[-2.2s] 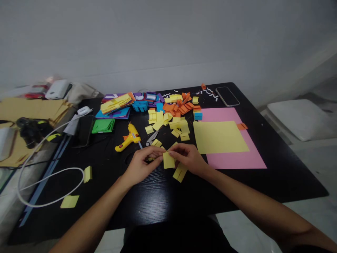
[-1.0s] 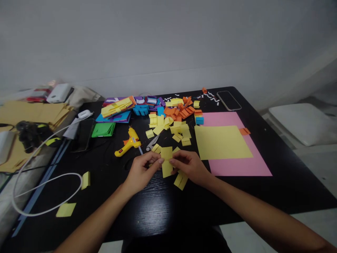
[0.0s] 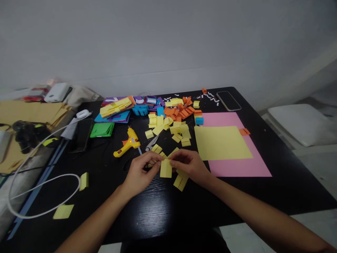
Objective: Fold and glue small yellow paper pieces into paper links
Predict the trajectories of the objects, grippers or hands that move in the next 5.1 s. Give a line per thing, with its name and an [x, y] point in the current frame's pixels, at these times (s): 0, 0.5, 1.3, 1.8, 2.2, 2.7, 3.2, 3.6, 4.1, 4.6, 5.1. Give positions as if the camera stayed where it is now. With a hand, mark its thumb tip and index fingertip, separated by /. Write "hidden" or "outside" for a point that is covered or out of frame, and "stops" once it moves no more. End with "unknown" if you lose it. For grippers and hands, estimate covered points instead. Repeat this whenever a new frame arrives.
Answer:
left hand: [160, 162]/[163, 161] [163, 164]/[165, 162] [165, 168]/[168, 159] [163, 165]/[168, 162] [164, 168]/[170, 163] [163, 166]/[170, 163] [164, 167]/[170, 163] [165, 169]/[171, 166] [164, 167]/[168, 165] [162, 166]/[167, 163] [162, 163]/[166, 161]

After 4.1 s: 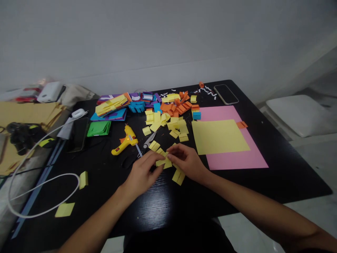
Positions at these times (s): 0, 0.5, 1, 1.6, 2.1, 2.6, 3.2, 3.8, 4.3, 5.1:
right hand: [166, 157]/[167, 153] [166, 158]/[164, 156] [166, 160]/[163, 156] [166, 162]/[163, 157] [165, 161]/[164, 158] [167, 161]/[164, 160] [165, 162]/[163, 160] [167, 159]/[168, 157] stops

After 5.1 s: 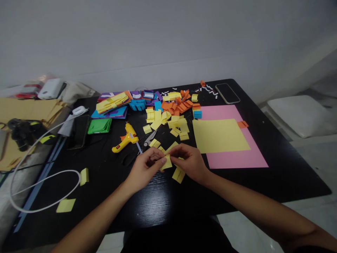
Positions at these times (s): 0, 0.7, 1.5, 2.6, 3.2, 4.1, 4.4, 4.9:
left hand: [168, 159]/[165, 160] [164, 155]/[165, 158] [164, 157]/[164, 160] stops

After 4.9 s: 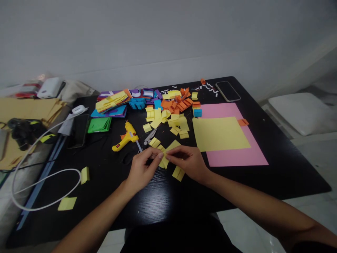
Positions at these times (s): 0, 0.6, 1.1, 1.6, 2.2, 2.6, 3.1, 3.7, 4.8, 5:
small folded yellow paper piece: [164, 160] [164, 162] [165, 161] [164, 159] [169, 157] [166, 150] [167, 151] stops
left hand: [162, 155]/[163, 157] [162, 154]/[163, 158] [163, 155]/[162, 159] [161, 151]/[160, 157] [158, 159]/[164, 160] [156, 154]/[164, 152] [158, 155]/[165, 151] [159, 155]/[166, 152] [160, 152]/[162, 156] [160, 152]/[162, 155]
right hand: [166, 158]/[166, 155] [165, 159]/[165, 157] [166, 157]/[167, 154] [167, 156]/[167, 152] [168, 153]/[169, 150] [169, 152]/[170, 147] [167, 156]/[169, 149] [166, 157]/[170, 149] [166, 159]/[165, 148] [168, 157]/[166, 147]

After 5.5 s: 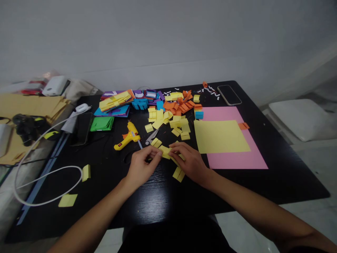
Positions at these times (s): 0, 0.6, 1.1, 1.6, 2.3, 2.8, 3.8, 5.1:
small folded yellow paper piece: [165, 153] [166, 155] [170, 162] [170, 165] [171, 166] [168, 166] [167, 169] [168, 169]
left hand: [161, 153]/[162, 156] [164, 157]/[163, 155] [166, 159]/[167, 157] [166, 160]/[168, 161] [165, 162]/[167, 161] [166, 161]/[165, 161] [165, 162]/[164, 157] [165, 165]/[164, 159]
right hand: [170, 154]/[169, 154] [170, 159]/[169, 160] [169, 153]/[166, 153] [167, 157]/[167, 156] [166, 157]/[166, 157] [166, 158]/[165, 158] [167, 167]/[164, 165] [170, 166]/[162, 168]

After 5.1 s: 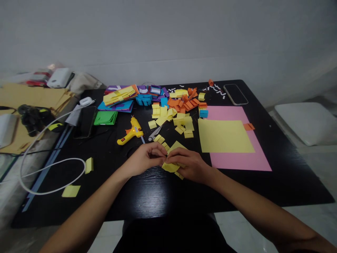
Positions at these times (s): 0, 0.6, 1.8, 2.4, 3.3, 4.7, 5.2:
right hand: [172, 163]/[165, 165] [170, 166]/[165, 167] [170, 164]/[166, 162] [168, 165]/[168, 159] [169, 158]/[169, 154] [179, 139]/[179, 138] [231, 101]/[237, 96]

